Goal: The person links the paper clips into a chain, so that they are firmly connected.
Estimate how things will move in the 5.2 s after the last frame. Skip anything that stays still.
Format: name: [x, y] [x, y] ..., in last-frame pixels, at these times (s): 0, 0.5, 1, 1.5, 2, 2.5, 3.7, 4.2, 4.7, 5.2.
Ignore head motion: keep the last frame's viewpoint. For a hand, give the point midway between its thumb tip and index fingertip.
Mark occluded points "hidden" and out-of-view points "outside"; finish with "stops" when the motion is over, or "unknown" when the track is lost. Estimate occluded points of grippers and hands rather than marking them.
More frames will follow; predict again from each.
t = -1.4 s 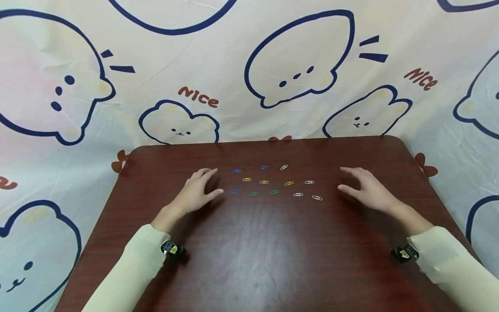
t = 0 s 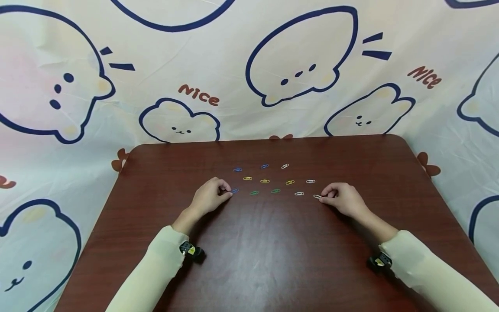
blue paper clip: [234, 192] [236, 194] [234, 192] [239, 188] [250, 183] [262, 180] [270, 174] [271, 175] [270, 174] [266, 172]
white paper clip: [317, 197] [317, 197] [319, 196] [314, 192] [307, 186] [298, 179] [273, 172] stops
left hand: [226, 194] [226, 195] [226, 193] [229, 189] [240, 183] [252, 180] [260, 175] [261, 176] [259, 175] [255, 173]
right hand: [317, 198] [316, 199] [318, 198] [313, 193] [306, 188] [297, 181] [272, 173] stops

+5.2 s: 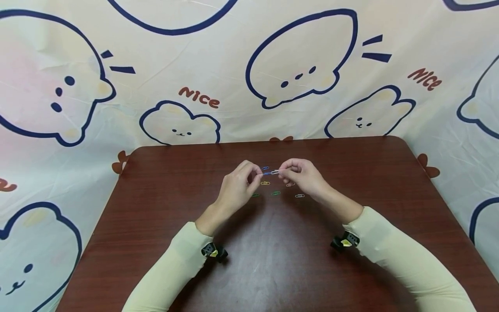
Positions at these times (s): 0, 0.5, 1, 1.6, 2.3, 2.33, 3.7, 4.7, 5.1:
white paper clip: [275, 172] [274, 172] [274, 170] [270, 171] [267, 171] [267, 171] [253, 169] stops
left hand: [256, 175] [255, 175] [255, 177] [260, 173] [258, 173] [258, 173] [243, 170] stops
right hand: [275, 172] [274, 173] [274, 170] [269, 171] [267, 173] [267, 173] [302, 172] [312, 180] [308, 182]

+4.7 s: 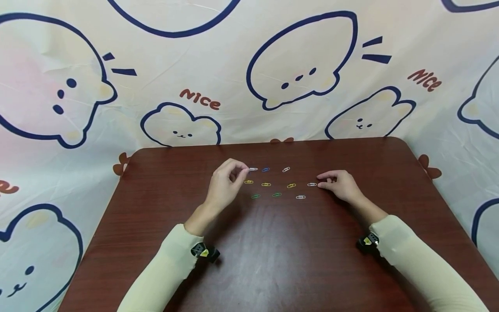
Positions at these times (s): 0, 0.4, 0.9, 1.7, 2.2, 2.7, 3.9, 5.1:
white paper clip: [253, 169] [254, 169] [254, 169] [254, 169] [256, 168] [261, 166] [268, 166] [268, 167]
white paper clip: [312, 185] [311, 185] [310, 184] [310, 180] [309, 173] [303, 166] [272, 165] [275, 164]
left hand: [243, 170] [244, 170] [244, 171] [244, 170] [247, 169] [250, 167] [260, 167] [259, 169]
right hand: [313, 181] [309, 183] [307, 183] [307, 181] [306, 174] [301, 167] [270, 165] [274, 164]

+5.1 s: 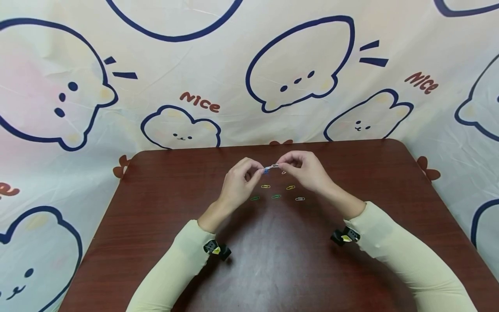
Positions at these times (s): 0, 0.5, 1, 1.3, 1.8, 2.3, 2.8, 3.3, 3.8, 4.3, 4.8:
blue paper clip: hidden [278, 179] [272, 179] [271, 180] [266, 179] [261, 178] stops
white paper clip: [267, 168] [276, 170] [272, 172] [271, 173] [264, 170] [255, 170] stops
white paper clip: [274, 166] [275, 165] [272, 166] [271, 167] [268, 166] [259, 166] stops
left hand: [258, 171] [260, 171] [264, 169] [264, 169] [257, 166] [248, 167] stops
right hand: [273, 165] [274, 165] [271, 166] [269, 166] [274, 167] [294, 183] [302, 195] [300, 200] stops

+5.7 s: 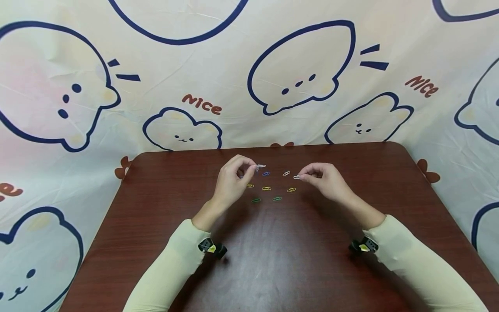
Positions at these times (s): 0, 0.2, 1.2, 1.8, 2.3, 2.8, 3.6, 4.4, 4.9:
white paper clip: [258, 169] [260, 171] [265, 170] [264, 170] [264, 171] [264, 173] [276, 175] [268, 175] [260, 176]
white paper clip: [261, 166] [263, 165] [267, 165] [266, 165] [266, 166] [266, 166] [273, 169] [267, 169] [260, 170]
white paper clip: [297, 177] [293, 173] [271, 164] [273, 164] [274, 164] [274, 163] [273, 164] [270, 164] [263, 165]
left hand: [251, 167] [252, 167] [258, 167] [258, 166] [256, 167] [258, 171] [263, 166] [260, 165] [253, 167]
right hand: [295, 177] [290, 173] [268, 163] [272, 164] [273, 163] [271, 162] [271, 162] [271, 165] [281, 171]

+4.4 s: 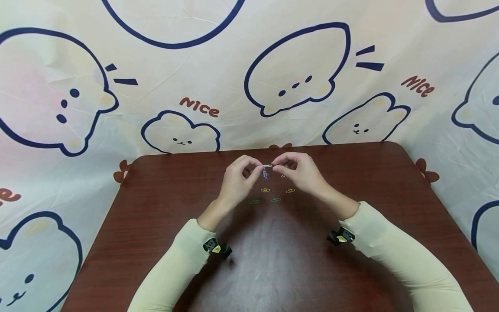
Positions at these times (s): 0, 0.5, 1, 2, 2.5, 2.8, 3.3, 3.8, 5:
white paper clip: [265, 177] [258, 177] [255, 178] [256, 178] stops
yellow paper clip: [290, 191] [290, 191] [290, 191] [290, 191] [289, 191] [288, 191] [289, 190] [291, 184] [277, 166]
right hand: [269, 166] [279, 172] [288, 181] [289, 188] [285, 190] [285, 191] [288, 191] [287, 184] [276, 166]

